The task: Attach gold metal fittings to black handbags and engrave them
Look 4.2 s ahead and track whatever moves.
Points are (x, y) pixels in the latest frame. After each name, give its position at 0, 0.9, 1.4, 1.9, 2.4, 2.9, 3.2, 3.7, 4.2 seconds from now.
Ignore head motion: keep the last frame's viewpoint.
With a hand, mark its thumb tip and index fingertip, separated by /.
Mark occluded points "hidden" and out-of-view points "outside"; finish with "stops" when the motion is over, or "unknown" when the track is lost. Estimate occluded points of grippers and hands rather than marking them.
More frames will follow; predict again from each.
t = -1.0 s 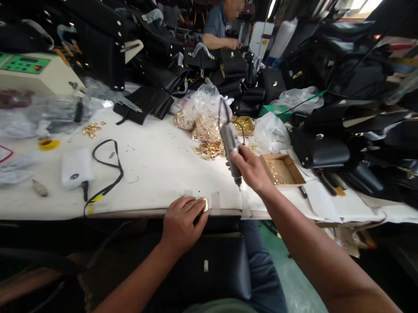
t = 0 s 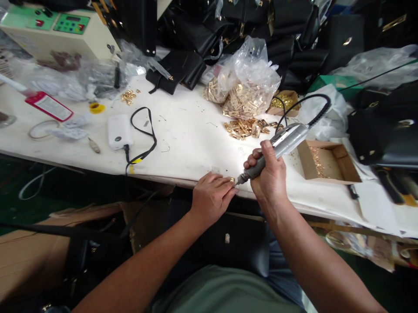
grey electric screwdriver: (274, 153) (279, 153) (275, 154) (271, 157) (263, 159) (262, 161) (277, 147) (246, 159) (251, 163)
black handbag with gold clasp: (227, 240) (227, 239) (227, 240) (226, 240) (225, 242) (225, 245) (226, 246) (230, 240) (242, 268)
left hand: (236, 190)/(237, 185) (239, 193)/(235, 177) (237, 194)/(234, 180) (238, 195)/(235, 181) (237, 194)/(235, 185) (237, 195)/(235, 186) (237, 195)/(233, 183) (236, 194)/(228, 193) (252, 245)/(246, 251)
right hand: (270, 140)/(264, 152) (266, 143)/(265, 153) (247, 154)/(251, 153) (235, 165)/(240, 164) (228, 171)/(232, 177) (227, 172)/(233, 181) (253, 154)/(246, 165) (251, 167)/(253, 156) (264, 238)/(273, 206)

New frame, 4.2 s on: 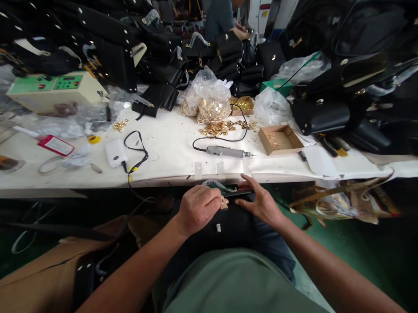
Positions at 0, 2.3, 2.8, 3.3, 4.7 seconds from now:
black handbag with beige lining: (155, 98) (155, 98) (151, 101) (164, 111) (215, 220)
right hand: (237, 201)/(240, 178) (163, 112)/(167, 113) (145, 102)/(148, 105) (170, 82)/(172, 91) (214, 185)/(211, 187)

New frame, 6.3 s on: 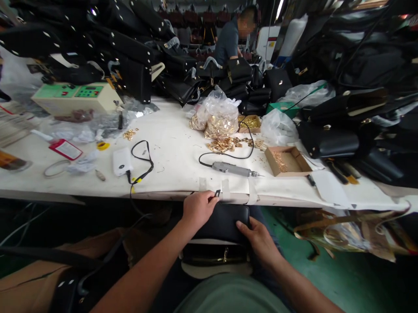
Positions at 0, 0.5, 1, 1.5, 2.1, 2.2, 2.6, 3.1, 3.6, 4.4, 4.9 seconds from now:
black handbag with beige lining: (217, 235) (211, 221) (210, 214) (215, 205) (213, 209) (212, 210) (210, 215) (209, 220) (207, 219) stops
small gold metal fitting: hidden hidden hidden hidden (232, 144) (232, 144) (222, 163) (219, 172) (224, 179) (212, 184) (219, 173)
left hand: (217, 196)/(212, 203) (214, 199)/(214, 196) (211, 195)/(215, 190) (208, 191)/(213, 190) (209, 191)/(211, 190) (209, 191)/(212, 189) (210, 192)/(210, 189) (212, 193)/(211, 182) (212, 192)/(211, 182) (211, 193)/(214, 181) (213, 193)/(215, 186)
right hand: (238, 220)/(233, 220) (232, 212)/(229, 215) (233, 207)/(231, 212) (244, 173)/(245, 177) (232, 148)/(233, 147) (232, 147)/(232, 147) (228, 170)/(224, 168) (226, 179)/(221, 176) (226, 184)/(222, 178) (215, 183)/(213, 184) (223, 173)/(222, 172)

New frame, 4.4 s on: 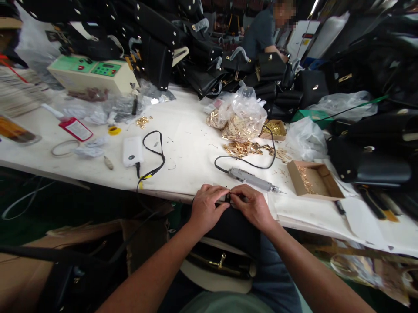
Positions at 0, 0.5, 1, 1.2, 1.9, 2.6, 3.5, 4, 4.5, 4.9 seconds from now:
small gold metal fitting: (229, 195) (238, 183) (247, 172) (233, 195) (230, 198) stops
left hand: (226, 203)/(230, 191) (228, 204)/(230, 196) (227, 203)/(228, 193) (227, 204)/(227, 191) (232, 209)/(227, 202) (226, 205)/(226, 200) (227, 205)/(226, 200) (227, 205)/(226, 199) (227, 204)/(228, 195) (226, 200)/(227, 195)
right hand: (233, 194)/(230, 195) (243, 184)/(241, 181) (245, 173)/(244, 169) (231, 199)/(231, 194) (232, 191)/(233, 190) (232, 199)/(228, 195) (230, 187)/(231, 194) (232, 192)/(233, 196) (231, 197)/(230, 195) (230, 197)/(230, 196)

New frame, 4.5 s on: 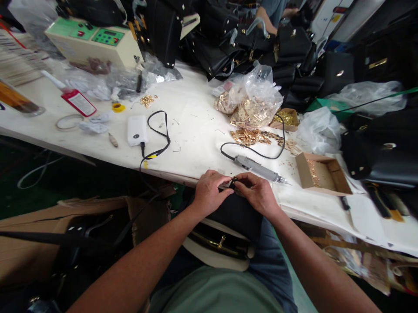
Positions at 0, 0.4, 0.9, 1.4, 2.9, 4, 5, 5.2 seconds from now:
left hand: (231, 190)/(232, 181) (230, 186)/(231, 181) (230, 184)/(232, 178) (232, 181)/(233, 178) (231, 181)/(234, 180) (232, 181)/(234, 181) (232, 190)/(233, 190) (232, 190)/(233, 191)

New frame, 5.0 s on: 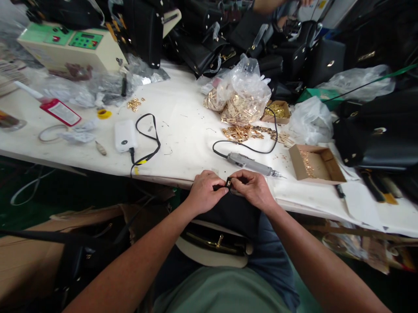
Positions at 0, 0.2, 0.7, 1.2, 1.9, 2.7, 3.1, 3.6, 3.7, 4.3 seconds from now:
right hand: (232, 180)/(230, 182) (232, 184)/(229, 182) (232, 189)/(226, 177) (233, 188)/(226, 179) (233, 188)/(226, 180) (231, 187)/(228, 176) (235, 190)/(228, 178) unknown

